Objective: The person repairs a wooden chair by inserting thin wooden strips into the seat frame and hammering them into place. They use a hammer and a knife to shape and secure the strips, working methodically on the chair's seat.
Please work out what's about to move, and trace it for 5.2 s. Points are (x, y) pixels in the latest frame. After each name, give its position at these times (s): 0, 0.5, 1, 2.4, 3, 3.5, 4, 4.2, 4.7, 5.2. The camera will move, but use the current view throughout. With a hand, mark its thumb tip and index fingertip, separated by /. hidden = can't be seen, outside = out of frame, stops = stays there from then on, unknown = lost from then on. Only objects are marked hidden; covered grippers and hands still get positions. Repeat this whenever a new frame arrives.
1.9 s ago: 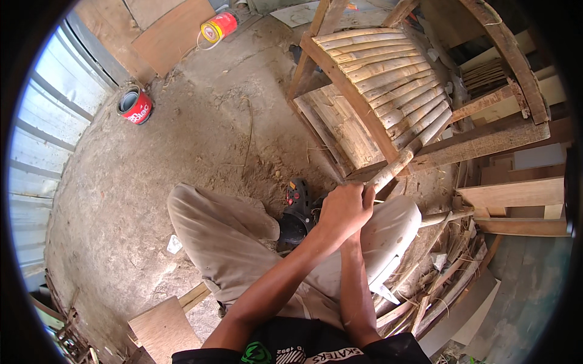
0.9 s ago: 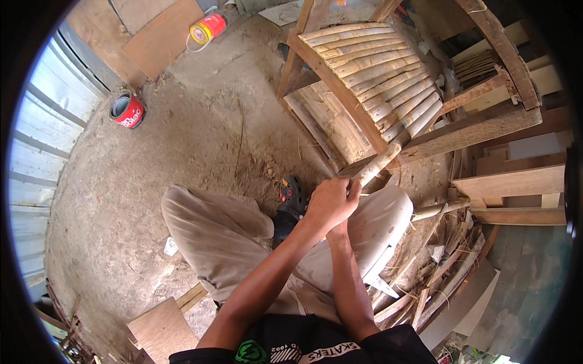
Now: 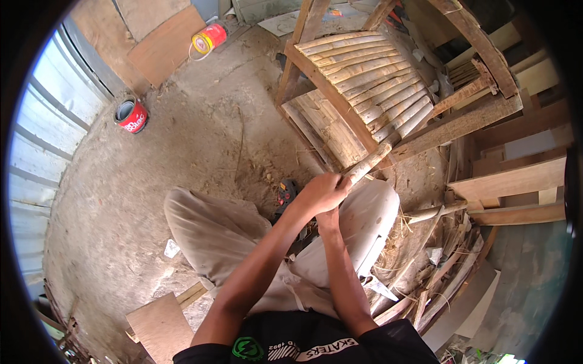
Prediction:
split bamboo strip: (383, 150) (384, 151) (385, 149) (384, 240) (362, 237) (368, 227) (412, 210) (437, 210) (444, 218) (444, 215)
long-bladed knife: hidden hidden hidden hidden (348, 246) (348, 246) (346, 246) (345, 257) (355, 269) (406, 205)
left hand: (351, 181)/(337, 193) (362, 173)/(353, 181) (353, 184)/(343, 189) (321, 263)/(314, 263) (317, 250)/(328, 237) (342, 235)/(351, 220) (413, 193)/(413, 193) (451, 191)/(447, 196) (462, 190)/(446, 201) (459, 186)/(442, 198)
right hand: (317, 191)/(324, 181) (325, 195)/(321, 195) (315, 201)/(324, 188) (395, 249)/(376, 228) (334, 270)/(347, 269) (337, 266)/(345, 265) (337, 265)/(347, 264) (337, 267)/(345, 265) (338, 281)/(337, 285) (382, 226)/(388, 223)

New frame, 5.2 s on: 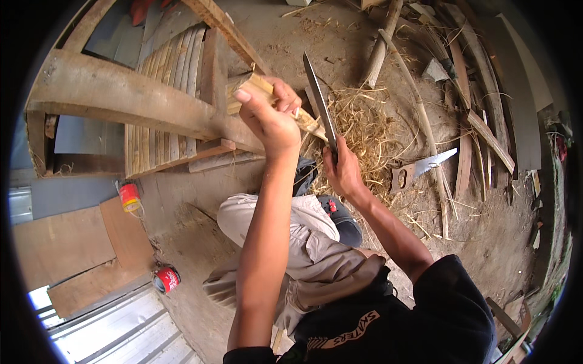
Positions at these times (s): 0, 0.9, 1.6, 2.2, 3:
split bamboo strip: (296, 112) (321, 107) (310, 107) (293, 58) (290, 113)
long-bladed knife: (321, 105) (331, 118) (340, 141) (347, 136) (349, 164)
left hand: (225, 93)/(279, 93) (255, 76)/(306, 90) (254, 51)/(299, 69) (269, 54)/(310, 83) (203, 86)/(253, 90)
right hand: (327, 152)/(331, 140) (340, 159)/(342, 152) (347, 173)/(348, 167) (352, 165)/(351, 160) (344, 176)/(347, 176)

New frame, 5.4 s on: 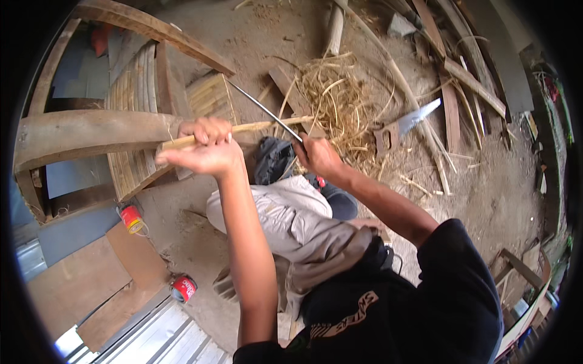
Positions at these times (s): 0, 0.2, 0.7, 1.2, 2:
split bamboo strip: (241, 129) (240, 122) (242, 93) (241, 92) (232, 114)
long-bladed knife: (271, 115) (312, 125) (316, 126) (322, 129) (320, 129)
left hand: (153, 169)/(200, 139) (147, 156)/(197, 126) (150, 99)/(203, 82) (153, 93)/(202, 76) (153, 127)/(189, 108)
right hand: (301, 138)/(305, 141) (321, 137)/(326, 141) (313, 135)/(318, 139) (324, 144)/(326, 148) (326, 146)/(328, 150)

